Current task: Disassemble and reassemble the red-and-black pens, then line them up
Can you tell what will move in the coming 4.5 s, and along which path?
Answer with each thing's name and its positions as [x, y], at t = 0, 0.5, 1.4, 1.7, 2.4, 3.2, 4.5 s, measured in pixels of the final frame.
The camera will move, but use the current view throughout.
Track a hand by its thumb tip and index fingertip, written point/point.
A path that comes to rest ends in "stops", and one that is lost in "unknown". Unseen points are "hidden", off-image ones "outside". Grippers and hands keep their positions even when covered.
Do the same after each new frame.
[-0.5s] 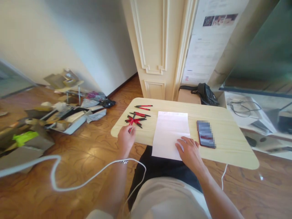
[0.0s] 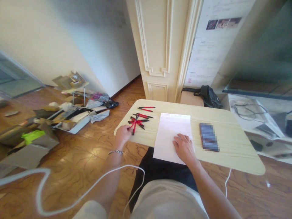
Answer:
red-and-black pen (barrel): [130, 127] [166, 128] [173, 135] [173, 135] [174, 136] [173, 137] [172, 142]
left hand: [132, 128]/[132, 130] [166, 133]/[166, 134] [170, 136]/[168, 138] [169, 137]/[167, 139] [172, 135]/[173, 135] [176, 137]/[176, 145] [174, 137]/[176, 137]
right hand: [176, 142]/[173, 139] [176, 141]/[174, 138] [180, 136]/[177, 134] [175, 127]/[176, 128] [173, 123]/[172, 128] [175, 126]/[172, 131] [174, 127]/[171, 129]

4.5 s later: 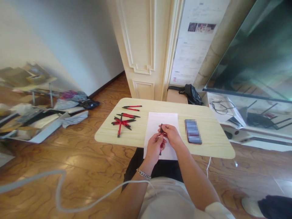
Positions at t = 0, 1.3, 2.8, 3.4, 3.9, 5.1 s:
red-and-black pen (barrel): [161, 141] [160, 141] [152, 146] [156, 146] [155, 147] [159, 146]
thin pen ink refill: hidden hidden [152, 131] [156, 132] [155, 132] [163, 126]
left hand: [163, 135]/[164, 135] [163, 135]/[164, 136] [154, 139]/[155, 136] [159, 138]/[160, 136] [157, 139]/[158, 138] [161, 140]/[160, 135]
right hand: [162, 125]/[160, 127] [162, 127]/[158, 127] [154, 123]/[156, 124] [157, 130]/[157, 133] [161, 125]/[162, 127] [164, 125]/[164, 127]

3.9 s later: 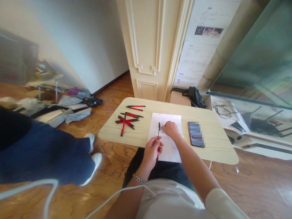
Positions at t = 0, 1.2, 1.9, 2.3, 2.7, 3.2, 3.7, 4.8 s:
red-and-black pen (barrel): [158, 148] [162, 147] [168, 146] [168, 147] [166, 145] [167, 141] [174, 129] [173, 130]
thin pen ink refill: [159, 133] [166, 128] stops
left hand: [161, 140]/[161, 139] [164, 141]/[163, 136] [170, 136]/[167, 140] [171, 138]/[167, 141] [168, 137]/[166, 138] [167, 135]/[167, 137] [168, 136]/[167, 138] [166, 140]/[166, 143]
right hand: [163, 127]/[165, 128] [167, 126]/[167, 128] [170, 133]/[165, 134] [169, 134]/[166, 133] [169, 126]/[168, 127] [169, 137]/[168, 136] [175, 128]/[174, 129] [171, 124]/[175, 126]

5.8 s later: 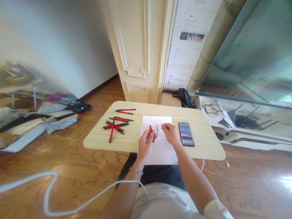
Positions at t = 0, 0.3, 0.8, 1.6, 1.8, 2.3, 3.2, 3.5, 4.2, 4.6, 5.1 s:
thin pen ink refill: [157, 130] [157, 130] [157, 130] [157, 130] [157, 130] [157, 130] [158, 124] [162, 121] [156, 125] stops
right hand: [163, 126]/[161, 127] [162, 129]/[161, 129] [161, 129]/[160, 129] [159, 128]/[156, 126] [159, 126]/[158, 125] [157, 130]/[154, 129] [159, 125]/[159, 126] [163, 118]/[162, 118] [156, 126]/[155, 128] [158, 125]/[156, 125] [154, 129]/[156, 130]

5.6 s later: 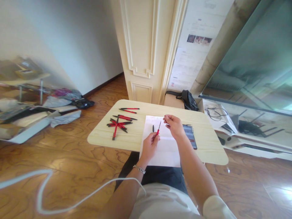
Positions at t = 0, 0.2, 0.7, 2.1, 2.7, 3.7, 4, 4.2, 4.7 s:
red-and-black pen (barrel): [156, 135] [156, 135] [157, 135] [157, 134] [156, 135] [132, 136] [141, 133] [150, 133] [163, 137]
thin pen ink refill: [160, 125] [160, 125] [160, 125] [160, 125] [159, 126] [125, 125] [136, 121] [150, 122] [167, 127]
small pen spring: [164, 119] [162, 118] [161, 119] [161, 120] hidden hidden hidden [153, 117] [169, 121]
left hand: [159, 137]/[160, 134] [159, 136]/[160, 134] [159, 136]/[160, 134] [159, 136]/[160, 134] [159, 136]/[159, 134] [133, 137]/[134, 134] [142, 134]/[143, 131] [153, 134]/[154, 132] [166, 139]/[166, 137]
right hand: [166, 117]/[165, 117] [165, 116]/[164, 117] [164, 118]/[163, 118] [163, 119]/[162, 119] [161, 122]/[159, 122] unknown

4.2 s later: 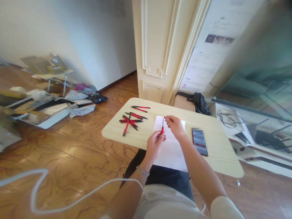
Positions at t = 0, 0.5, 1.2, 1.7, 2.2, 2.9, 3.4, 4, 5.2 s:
red-and-black pen (barrel): [161, 133] [174, 139] [173, 139] [171, 138] [164, 135] [170, 138] [170, 138] [172, 138] [173, 141]
black pen grip tip: [163, 129] [163, 129] [163, 129] [163, 129] [163, 127] [180, 118] [179, 120] [176, 129] [176, 130]
thin pen ink refill: [163, 123] [178, 129] [178, 129] [175, 130] [166, 124] [175, 127] [175, 128] hidden hidden
small pen spring: [164, 118] [181, 123] [180, 124] [175, 128] hidden hidden hidden hidden hidden
left hand: [164, 135]/[165, 133] [177, 141]/[177, 139] [176, 141]/[176, 140] [174, 140]/[174, 138] [167, 137]/[167, 135] [174, 140]/[173, 138] [174, 141]/[174, 139] [173, 140]/[174, 139] [176, 141]/[175, 142]
right hand: [166, 119]/[163, 119] [185, 121]/[182, 122] [183, 121]/[180, 122] [177, 127]/[175, 128] [162, 129]/[165, 129] [182, 115]/[180, 115] [181, 116]/[181, 116] [177, 126]/[176, 125] [180, 126]/[175, 125]

